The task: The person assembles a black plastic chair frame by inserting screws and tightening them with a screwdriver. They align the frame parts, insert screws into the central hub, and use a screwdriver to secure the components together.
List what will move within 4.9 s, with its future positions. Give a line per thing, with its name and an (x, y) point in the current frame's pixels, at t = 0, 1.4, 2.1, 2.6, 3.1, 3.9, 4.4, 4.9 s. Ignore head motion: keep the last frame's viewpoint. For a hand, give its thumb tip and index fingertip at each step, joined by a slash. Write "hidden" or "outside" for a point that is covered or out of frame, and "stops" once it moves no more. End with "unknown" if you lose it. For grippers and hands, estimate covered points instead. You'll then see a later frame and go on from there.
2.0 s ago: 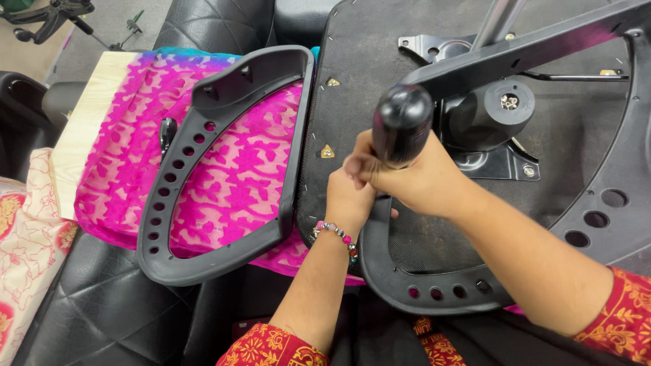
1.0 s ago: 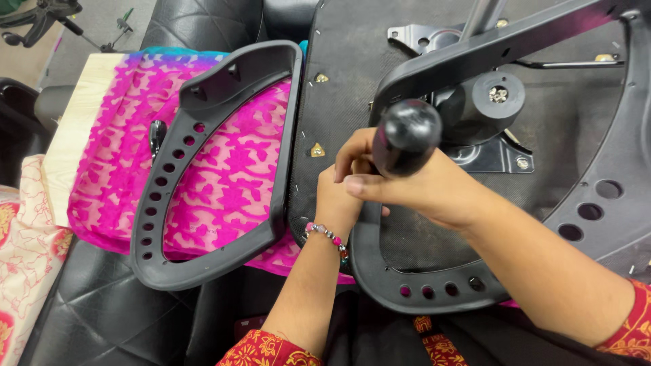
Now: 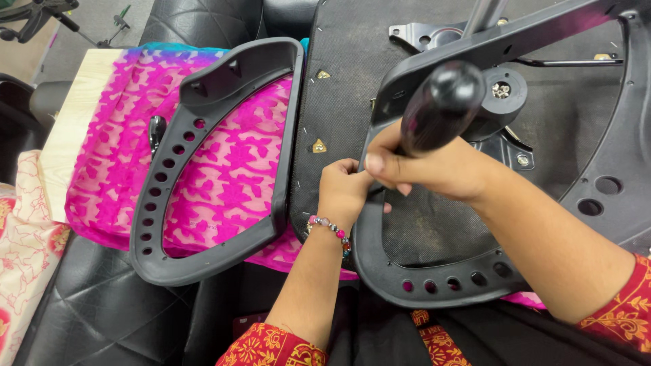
black-handled screwdriver: (432, 120) (370, 131) (388, 96) (505, 96) (570, 116) outside outside outside
left hand: (379, 167)/(374, 176) (385, 166)/(380, 162) (380, 157)/(376, 174) (387, 185)/(382, 169) (387, 190)/(379, 171) (398, 154)/(361, 122) (518, 106)/(527, 74) (518, 87)/(517, 74)
right hand: (366, 163)/(381, 184) (369, 170)/(347, 166) (367, 148)/(371, 134) (451, 133)/(451, 113) (507, 141)/(518, 124) outside outside outside

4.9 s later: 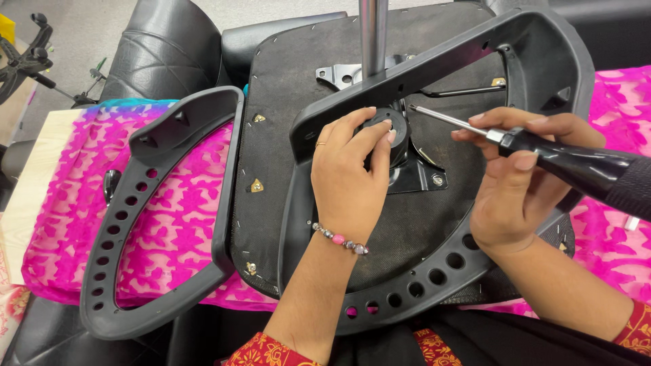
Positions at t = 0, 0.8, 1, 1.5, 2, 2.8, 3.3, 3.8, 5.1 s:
black-handled screwdriver: (554, 158) (555, 149) (559, 148) (556, 160) (558, 155) (564, 160) (558, 166) (473, 199) (397, 215)
small metal screw: hidden hidden hidden hidden hidden (392, 123) (382, 131) (346, 165) (351, 207)
left hand: (387, 134)/(385, 123) (386, 123)/(381, 119) (388, 126)/(380, 127) (392, 123)/(382, 128) (390, 127)/(382, 130) (388, 119)/(383, 100) (380, 130)/(374, 124) (347, 167)/(334, 157) (349, 208)/(338, 207)
right hand: (522, 152)/(538, 128) (505, 139)/(522, 116) (503, 141)/(520, 117) (496, 148)/(519, 124) (499, 143)/(520, 121) (500, 146)/(519, 124) (503, 149)/(526, 125) (445, 173)/(464, 155) (404, 214)/(407, 192)

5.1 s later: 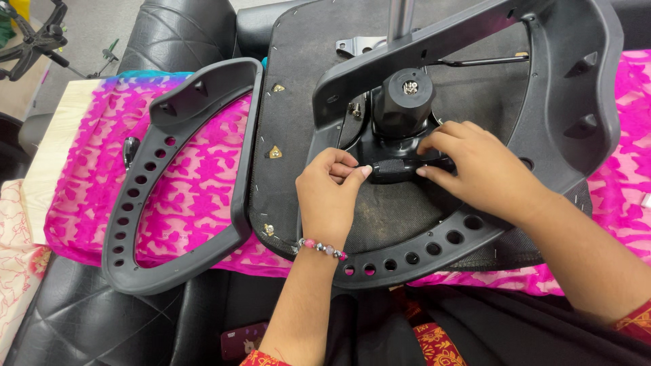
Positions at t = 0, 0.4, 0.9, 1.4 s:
black-handled screwdriver: (415, 166) (435, 167) stops
small metal screw: (367, 167) (368, 167) (356, 173) (361, 170)
left hand: (366, 168)/(355, 167) (370, 164)/(362, 162) (347, 160)/(346, 158) (306, 165)/(295, 175)
right hand: (420, 174)/(424, 153) (375, 187)/(371, 170) (361, 178)/(364, 172) (361, 175)/(367, 170)

